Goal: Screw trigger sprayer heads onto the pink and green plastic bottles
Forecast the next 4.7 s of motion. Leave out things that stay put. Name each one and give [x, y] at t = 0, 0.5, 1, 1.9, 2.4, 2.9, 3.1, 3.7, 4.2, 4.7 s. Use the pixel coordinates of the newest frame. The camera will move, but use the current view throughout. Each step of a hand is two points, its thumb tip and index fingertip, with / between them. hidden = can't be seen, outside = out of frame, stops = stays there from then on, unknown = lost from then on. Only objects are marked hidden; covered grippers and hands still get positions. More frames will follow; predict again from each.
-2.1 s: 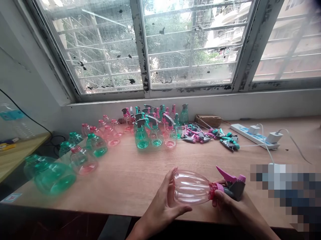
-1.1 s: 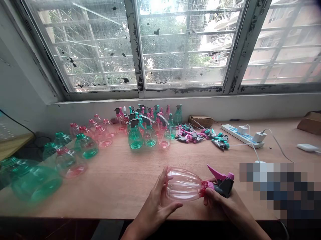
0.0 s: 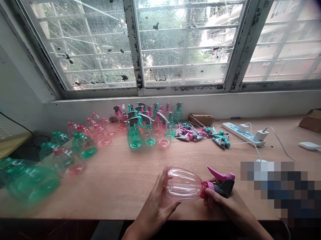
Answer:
clear pink plastic bottle: [184, 184] [182, 183] [179, 182] [175, 178] stops
pink and gray trigger sprayer head: [224, 185] [222, 185] [220, 184] [212, 180] stops

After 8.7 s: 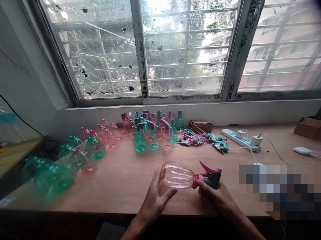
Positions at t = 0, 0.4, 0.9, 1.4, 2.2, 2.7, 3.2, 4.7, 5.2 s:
left hand: [175, 187]/[165, 163] [176, 189]/[166, 164] [177, 190]/[165, 163] [177, 191]/[166, 164] [176, 189]/[166, 164] [179, 192]/[168, 164] [177, 190]/[167, 165] [178, 189]/[168, 164] [181, 198]/[167, 166]

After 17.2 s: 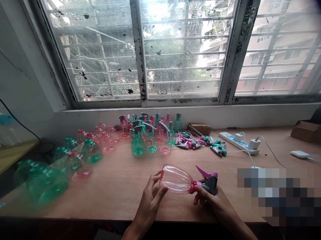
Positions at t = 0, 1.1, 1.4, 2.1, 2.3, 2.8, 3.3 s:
left hand: [166, 186]/[166, 176] [169, 189]/[169, 177] [169, 189]/[168, 177] [171, 191]/[169, 176] [169, 189]/[168, 176] stops
right hand: [195, 184]/[193, 187] [201, 178]/[199, 183] [199, 180]/[197, 188] [200, 179]/[197, 187] [200, 180]/[198, 190] [200, 180]/[200, 189] [200, 180]/[198, 194]

